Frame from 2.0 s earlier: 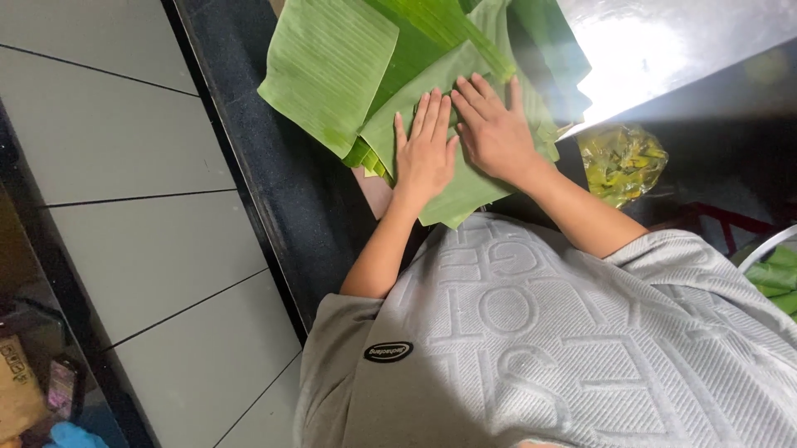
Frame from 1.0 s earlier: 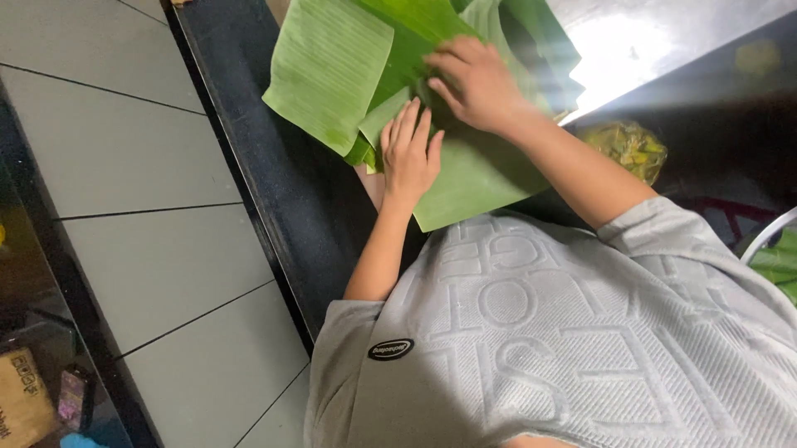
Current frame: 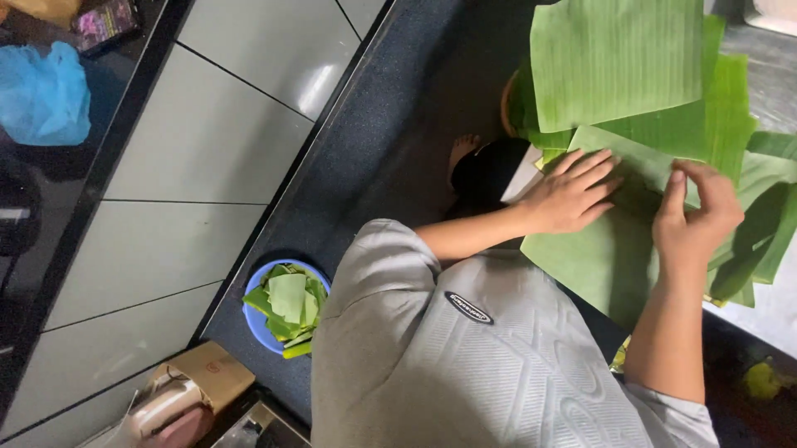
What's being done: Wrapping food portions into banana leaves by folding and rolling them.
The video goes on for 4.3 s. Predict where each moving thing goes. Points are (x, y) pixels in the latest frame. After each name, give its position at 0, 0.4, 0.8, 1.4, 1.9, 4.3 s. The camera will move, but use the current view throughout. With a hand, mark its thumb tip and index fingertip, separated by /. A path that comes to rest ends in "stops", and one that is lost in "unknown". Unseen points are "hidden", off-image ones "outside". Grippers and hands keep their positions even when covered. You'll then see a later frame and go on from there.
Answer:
folded banana leaf parcel: (638, 189) (623, 198) (620, 202) (634, 204) (658, 210) hidden
ribbed pale banana leaf sheet: (616, 60) (616, 60) (616, 60) (616, 60) (616, 60) (566, 63)
left hand: (612, 206)/(622, 182) (599, 205)/(613, 183) (595, 207)/(610, 185) (592, 209)/(611, 184) (621, 215)/(658, 193) (508, 95)/(505, 78)
right hand: (685, 170)/(673, 166) (596, 227)/(632, 193) (600, 231)/(632, 197) (622, 234)/(658, 202) (646, 230)/(676, 208) outside

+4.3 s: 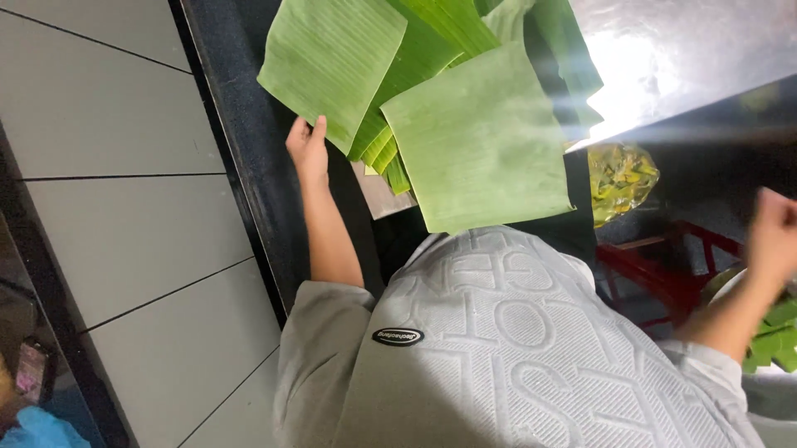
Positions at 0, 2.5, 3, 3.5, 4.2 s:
smooth pale banana leaf sheet: (478, 139) (476, 55) (460, 59) (424, 59) (417, 42)
left hand: (318, 122)/(305, 112) (426, 132)/(446, 120) (439, 153)/(453, 120) (428, 125)/(439, 128) (402, 142)/(394, 132)

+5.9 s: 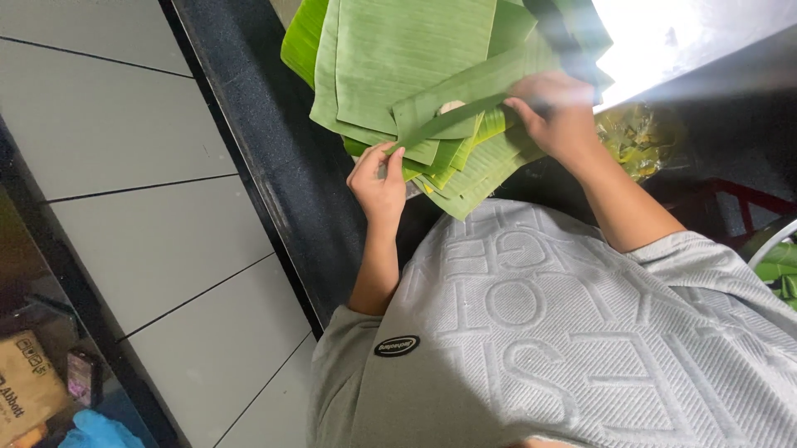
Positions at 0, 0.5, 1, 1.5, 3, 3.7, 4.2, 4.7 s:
small banana leaf wrapper: (463, 106) (451, 98) (440, 81) (425, 88) (428, 94) (434, 97) stops
left hand: (398, 147)/(397, 149) (417, 144)/(406, 128) (413, 84)/(397, 99) (410, 84)/(409, 83) (425, 99)/(408, 82) (418, 107)/(406, 81) (436, 127)/(431, 111) (408, 118)/(414, 101)
right hand: (506, 101)/(513, 93) (491, 84)/(502, 70) (477, 68)/(480, 41) (414, 132)/(418, 85) (423, 139)/(422, 102) (453, 117)/(444, 97) (460, 124)/(452, 101) (467, 96)/(467, 84)

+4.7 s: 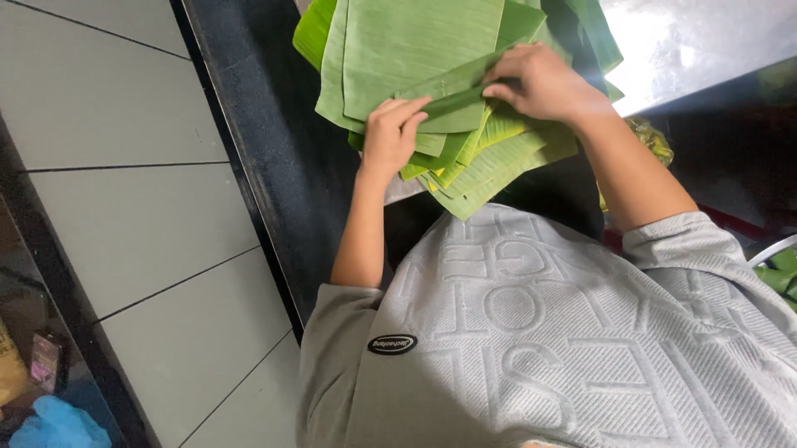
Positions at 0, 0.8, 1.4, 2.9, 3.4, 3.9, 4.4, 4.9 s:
left hand: (423, 114)/(430, 98) (418, 99)/(416, 80) (477, 132)/(436, 82) (464, 138)/(420, 91) (522, 114)/(480, 64) (507, 110)/(464, 64) (478, 124)/(438, 78) (411, 125)/(408, 91)
right hand: (483, 97)/(484, 85) (482, 110)/(461, 72) (470, 121)/(480, 66) (455, 135)/(475, 64) (473, 120)/(484, 62) (477, 117)/(487, 61) (465, 125)/(488, 61) (491, 91)/(489, 60)

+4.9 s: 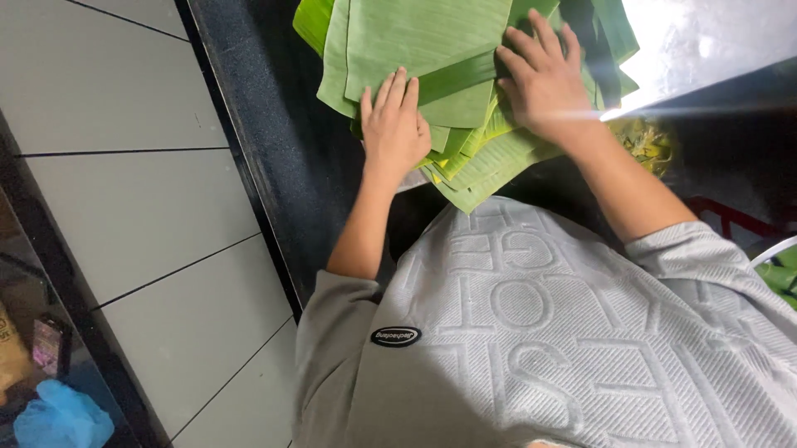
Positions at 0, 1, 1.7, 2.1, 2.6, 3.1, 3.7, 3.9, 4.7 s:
small banana leaf wrapper: (458, 76) (453, 72) (452, 78) (445, 81) (446, 79) (460, 69) (454, 72) (456, 75) (459, 106)
left hand: (417, 116)/(413, 81) (395, 82)/(407, 77) (434, 126)/(405, 83) (431, 129)/(404, 84) (433, 124)/(404, 84) (466, 111)/(450, 66) (465, 108)/(448, 65) (465, 114)/(439, 68) (449, 97)/(447, 99)
right hand: (500, 82)/(499, 50) (491, 47)/(494, 48) (402, 144)/(413, 78) (423, 130)/(432, 71) (452, 119)/(465, 62) (462, 109)/(457, 63) (460, 108)/(455, 62) (460, 110)/(461, 61) (481, 114)/(462, 98)

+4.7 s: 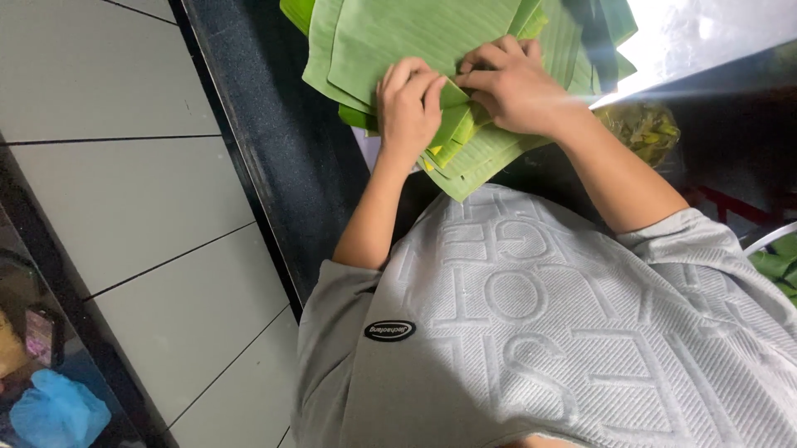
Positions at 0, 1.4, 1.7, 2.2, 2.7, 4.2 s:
smooth pale banana leaf sheet: (417, 27) (409, 12) (414, 14) (439, 37) (440, 31) (436, 36)
small banana leaf wrapper: (453, 90) (431, 54) (428, 58) hidden hidden hidden
left hand: (442, 80)/(441, 82) (422, 52)/(422, 44) (435, 68)/(428, 50) (429, 58)/(436, 48) (420, 55)/(431, 44) (449, 87)/(442, 54)
right hand: (475, 98)/(456, 82) (437, 58)/(439, 29) (441, 50)/(437, 40) (467, 50)/(471, 49) (484, 41)/(489, 57) (447, 61)/(458, 21)

